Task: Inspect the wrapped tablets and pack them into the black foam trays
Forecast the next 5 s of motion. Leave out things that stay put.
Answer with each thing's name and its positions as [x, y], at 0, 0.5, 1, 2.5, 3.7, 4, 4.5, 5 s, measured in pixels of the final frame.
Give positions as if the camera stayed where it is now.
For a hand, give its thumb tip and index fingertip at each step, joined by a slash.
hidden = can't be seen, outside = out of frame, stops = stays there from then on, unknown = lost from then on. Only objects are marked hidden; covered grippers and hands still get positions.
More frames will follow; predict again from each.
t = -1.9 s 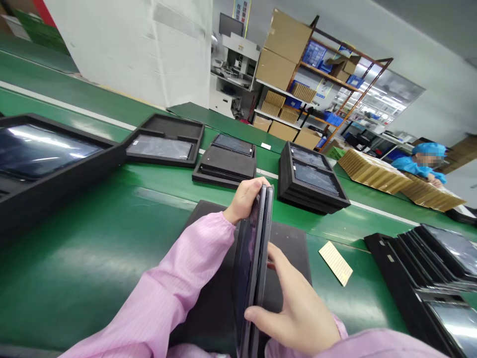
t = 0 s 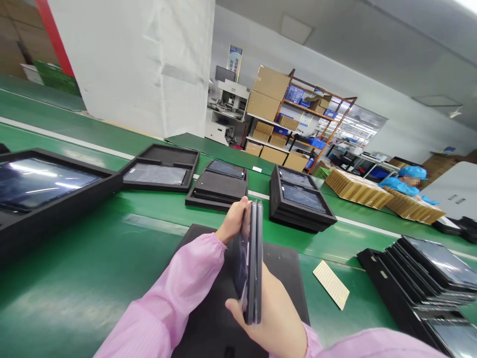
plastic-wrapped tablet: [247, 261] [256, 266] [259, 271] [273, 262] [238, 251] [238, 261] [240, 264] [241, 254]
plastic-wrapped tablet: [259, 261] [275, 269] [283, 275] [308, 273] [245, 250] [245, 261] [249, 264] [250, 254]
left hand: [248, 194]/[245, 218] [258, 200]/[254, 220] [263, 204]/[261, 225] [263, 215]/[265, 223] [236, 178]/[239, 198] [237, 173]/[247, 200] [243, 175]/[252, 202] [241, 176]/[249, 200]
right hand: [239, 305]/[236, 246] [250, 309]/[258, 305] unknown

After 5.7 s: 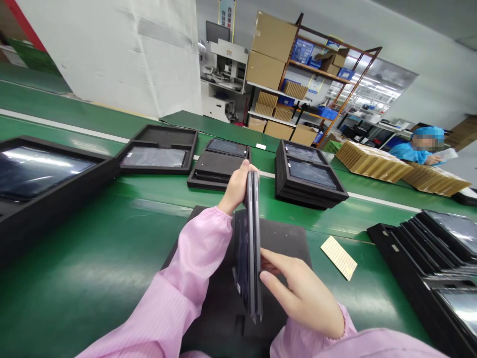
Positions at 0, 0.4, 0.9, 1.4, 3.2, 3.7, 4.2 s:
plastic-wrapped tablet: [246, 247] [250, 258] [258, 275] [266, 279] [214, 263] [217, 257] [220, 252]
plastic-wrapped tablet: [257, 247] [263, 258] [270, 277] [281, 283] [230, 262] [239, 259] [247, 257]
left hand: [248, 150]/[257, 181] [260, 160]/[267, 188] [293, 210]/[296, 203] [290, 242]/[306, 216] [227, 230]/[243, 190] unknown
right hand: [259, 274]/[243, 253] [255, 269]/[252, 230] [277, 238]/[285, 208] [289, 237]/[301, 213] [255, 230]/[235, 231] unknown

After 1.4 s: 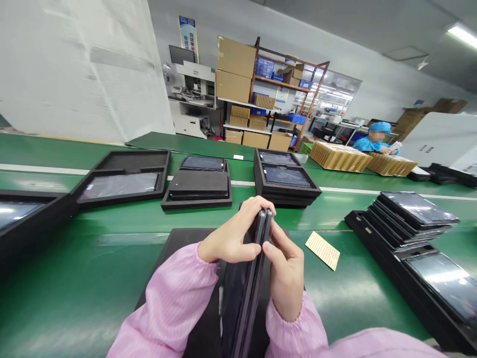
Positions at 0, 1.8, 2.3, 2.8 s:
plastic-wrapped tablet: [238, 288] [191, 286] [195, 279] [198, 273]
plastic-wrapped tablet: [253, 288] [209, 281] [219, 275] [228, 270]
left hand: [260, 246]/[272, 218] [196, 247]/[213, 204] unknown
right hand: [260, 241]/[266, 216] [233, 242]/[216, 247] unknown

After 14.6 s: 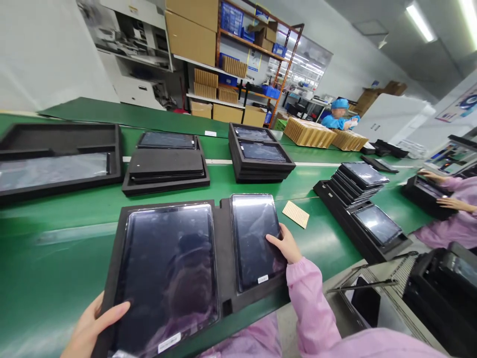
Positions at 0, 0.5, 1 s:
plastic-wrapped tablet: [168, 273] [175, 228] [246, 111]
plastic-wrapped tablet: [256, 239] [265, 234] [286, 142]
black foam tray: [222, 261] [222, 243] [267, 135]
right hand: [266, 233]/[270, 224] [281, 231]/[275, 233] [294, 141]/[289, 143]

